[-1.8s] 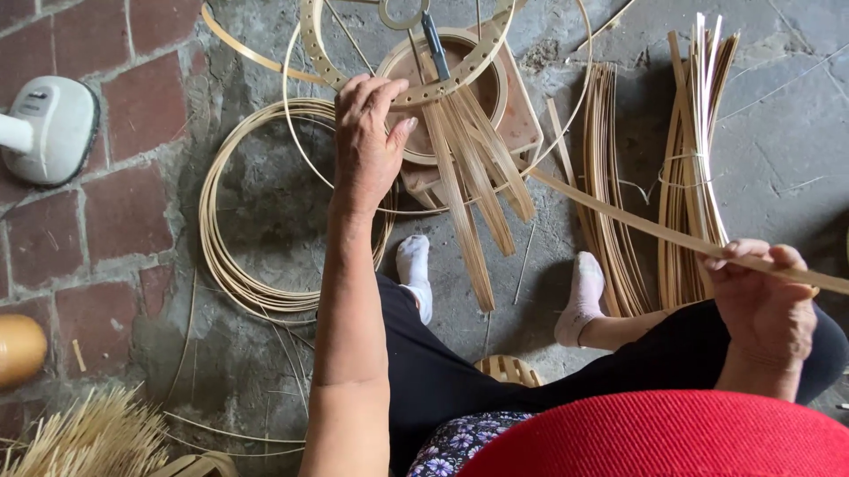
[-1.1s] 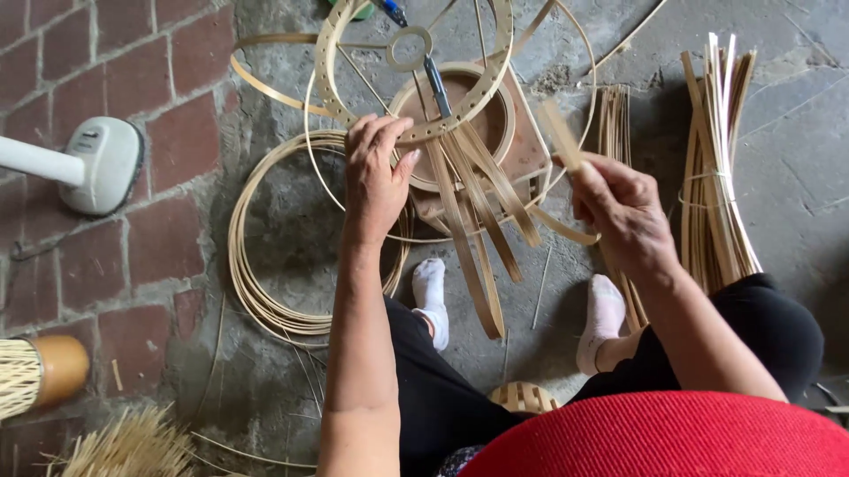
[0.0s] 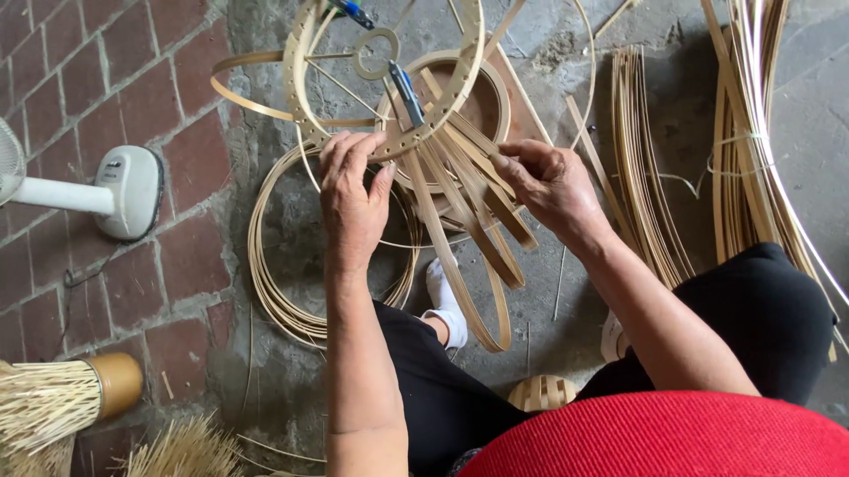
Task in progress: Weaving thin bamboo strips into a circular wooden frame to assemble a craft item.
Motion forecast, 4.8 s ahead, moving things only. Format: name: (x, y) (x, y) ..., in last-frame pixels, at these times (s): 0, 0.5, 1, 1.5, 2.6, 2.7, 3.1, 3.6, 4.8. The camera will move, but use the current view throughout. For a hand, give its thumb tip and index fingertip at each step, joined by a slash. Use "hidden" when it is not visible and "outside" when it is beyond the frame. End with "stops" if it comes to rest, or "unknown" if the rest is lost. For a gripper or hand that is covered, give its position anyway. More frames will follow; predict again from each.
long flat bamboo strip: (511, 170) (509, 162) (482, 169) (485, 166) outside outside (549, 125) (504, 159) (467, 120)
circular wooden frame with holes and attached strips: (377, 53) (371, 53) (308, 48) stops
left hand: (390, 167)/(378, 135) (391, 165)/(379, 132) (417, 150)/(412, 134) (438, 149)/(439, 139) (357, 120)/(346, 103) (342, 114)/(333, 94) (488, 191)/(494, 155) (463, 171)/(481, 167) (490, 163)/(496, 157)
right hand: (497, 162)/(494, 154) (502, 159)/(494, 156) (501, 180)/(494, 184) (509, 180)/(500, 180) outside outside (592, 166)/(579, 153) (542, 193)/(532, 179) (512, 176)/(522, 174)

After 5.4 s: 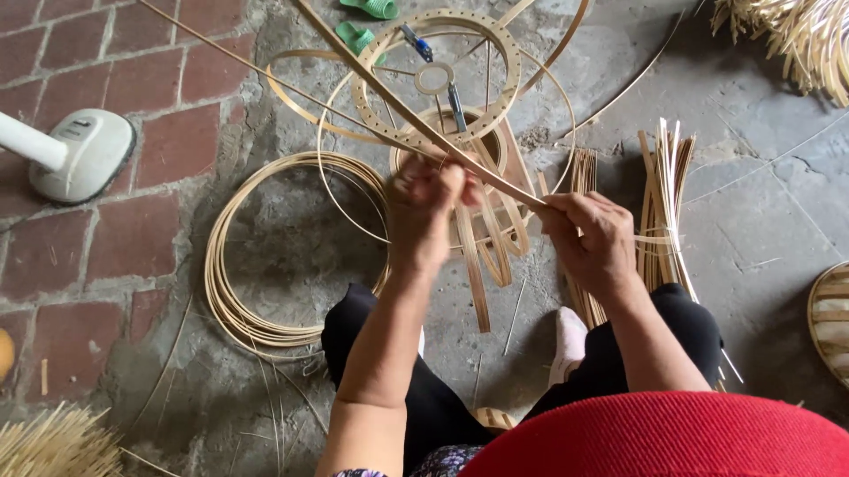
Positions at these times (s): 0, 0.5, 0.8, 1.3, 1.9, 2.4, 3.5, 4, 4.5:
long flat bamboo strip: (464, 162) (486, 148) (462, 159) (505, 158) (617, 156) (746, 159) (484, 165) stops
thin bamboo sliver: (299, 93) (333, 109) (246, 105) (366, 105) (546, 115) hidden hidden hidden hidden
left hand: (474, 174)/(483, 177) (503, 194)/(504, 198) (483, 186)/(492, 197) (516, 203)/(519, 203) (544, 265)/(537, 270) (322, 113)/(310, 117) (457, 146)/(464, 153) (434, 146)/(438, 149) (452, 153)/(455, 148)
right hand: (541, 209)/(545, 203) (541, 209)/(540, 210) (542, 213)/(543, 212) (539, 210)/(538, 216) (605, 177)/(590, 186) (712, 182)/(709, 184) (550, 202)/(543, 190) (541, 204)/(539, 188) (538, 208)/(535, 189)

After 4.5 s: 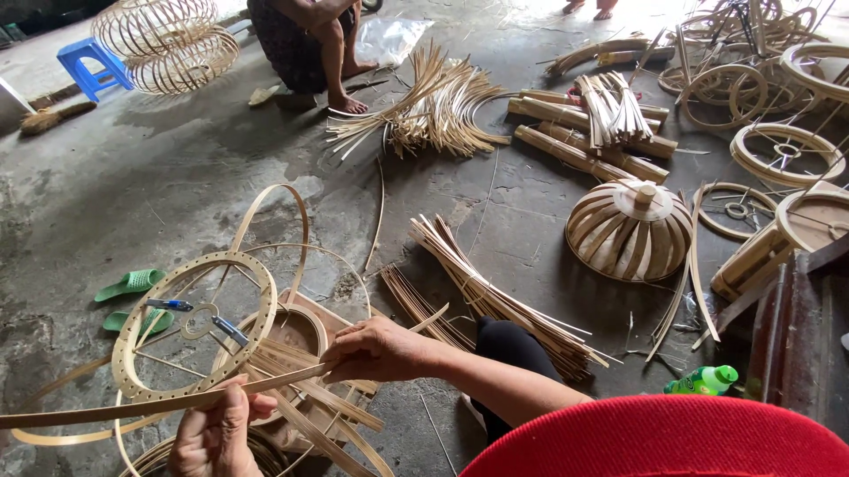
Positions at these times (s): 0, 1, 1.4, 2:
long flat bamboo strip: (265, 384) (485, 197) (494, 272) (496, 284)
circular wooden frame with holes and attached strips: (199, 323) (199, 323) (199, 323) (180, 345)
left hand: (235, 391)/(240, 379) (209, 392)/(212, 383) (213, 407)/(200, 387) (236, 389)/(215, 372)
right hand: (334, 381)/(321, 367) (463, 212)/(458, 211) (493, 264)/(483, 266) (495, 273)/(488, 275)

